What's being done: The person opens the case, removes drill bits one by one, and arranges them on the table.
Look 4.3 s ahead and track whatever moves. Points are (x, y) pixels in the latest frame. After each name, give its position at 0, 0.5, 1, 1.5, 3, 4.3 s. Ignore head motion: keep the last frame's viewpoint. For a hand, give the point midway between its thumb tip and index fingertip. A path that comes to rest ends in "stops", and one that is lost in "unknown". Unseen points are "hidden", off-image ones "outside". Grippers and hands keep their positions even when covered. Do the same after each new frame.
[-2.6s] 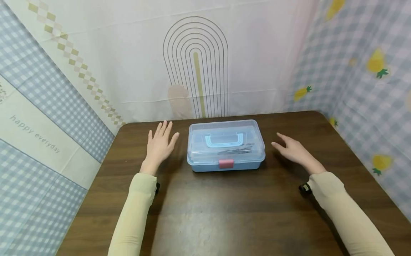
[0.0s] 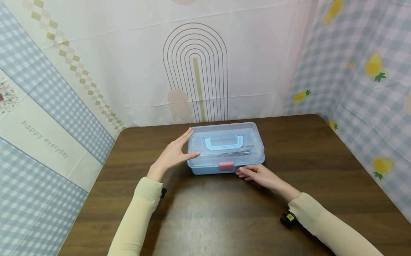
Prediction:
right hand: (240, 170) (234, 171) (233, 169) (233, 169) (234, 169) (234, 164)

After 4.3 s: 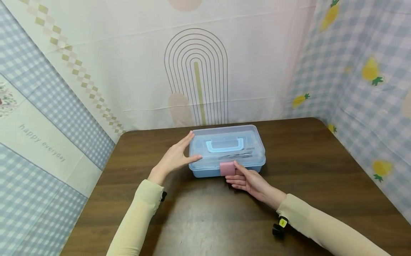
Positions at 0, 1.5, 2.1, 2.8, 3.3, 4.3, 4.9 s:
right hand: (234, 167) (232, 171) (233, 174) (232, 180) (232, 179) (231, 181) (231, 182)

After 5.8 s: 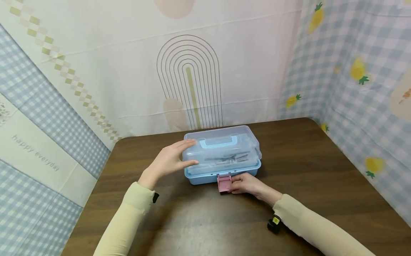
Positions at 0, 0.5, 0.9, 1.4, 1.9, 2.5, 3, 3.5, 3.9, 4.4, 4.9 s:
blue plastic case with clear lid and pink latch: (222, 155) (222, 154) (222, 154) (222, 154) (221, 151) (221, 150) stops
left hand: (198, 153) (196, 146) (196, 142) (195, 136) (193, 125) (190, 117) (189, 111) (188, 108) (187, 105) (185, 105) (184, 106)

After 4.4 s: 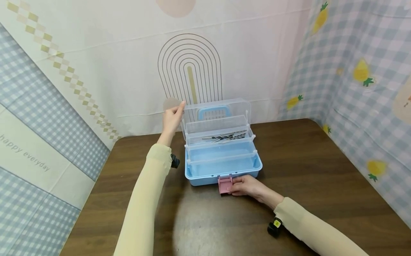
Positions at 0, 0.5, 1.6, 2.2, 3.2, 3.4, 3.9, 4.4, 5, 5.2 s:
left hand: (186, 104) (185, 106) (187, 117) (188, 120) (190, 122) (191, 122) (193, 124) (193, 126) stops
right hand: (229, 188) (229, 188) (227, 192) (228, 193) stops

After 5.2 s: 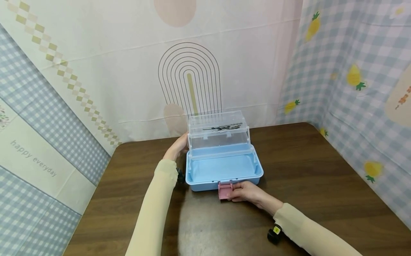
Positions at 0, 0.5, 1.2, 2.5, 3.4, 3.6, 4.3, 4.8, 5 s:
left hand: (195, 131) (195, 136) (195, 137) (196, 137) (195, 136) (194, 136) (186, 116) (199, 114) (205, 117)

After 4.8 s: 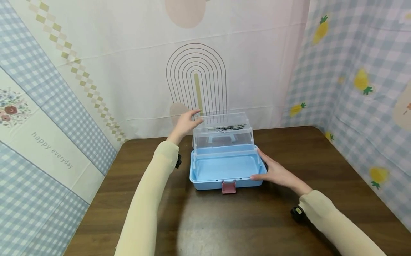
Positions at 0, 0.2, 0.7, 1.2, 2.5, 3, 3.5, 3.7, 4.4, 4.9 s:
dark metal twist drill bit: (220, 129) (220, 129) (220, 129) (221, 129) (221, 129) (217, 124) (211, 115) (207, 111) (186, 116) (173, 121)
left hand: (204, 114) (209, 117) (215, 124) (215, 127) (214, 130) (212, 124) (204, 115) (200, 111) (180, 117) (167, 121)

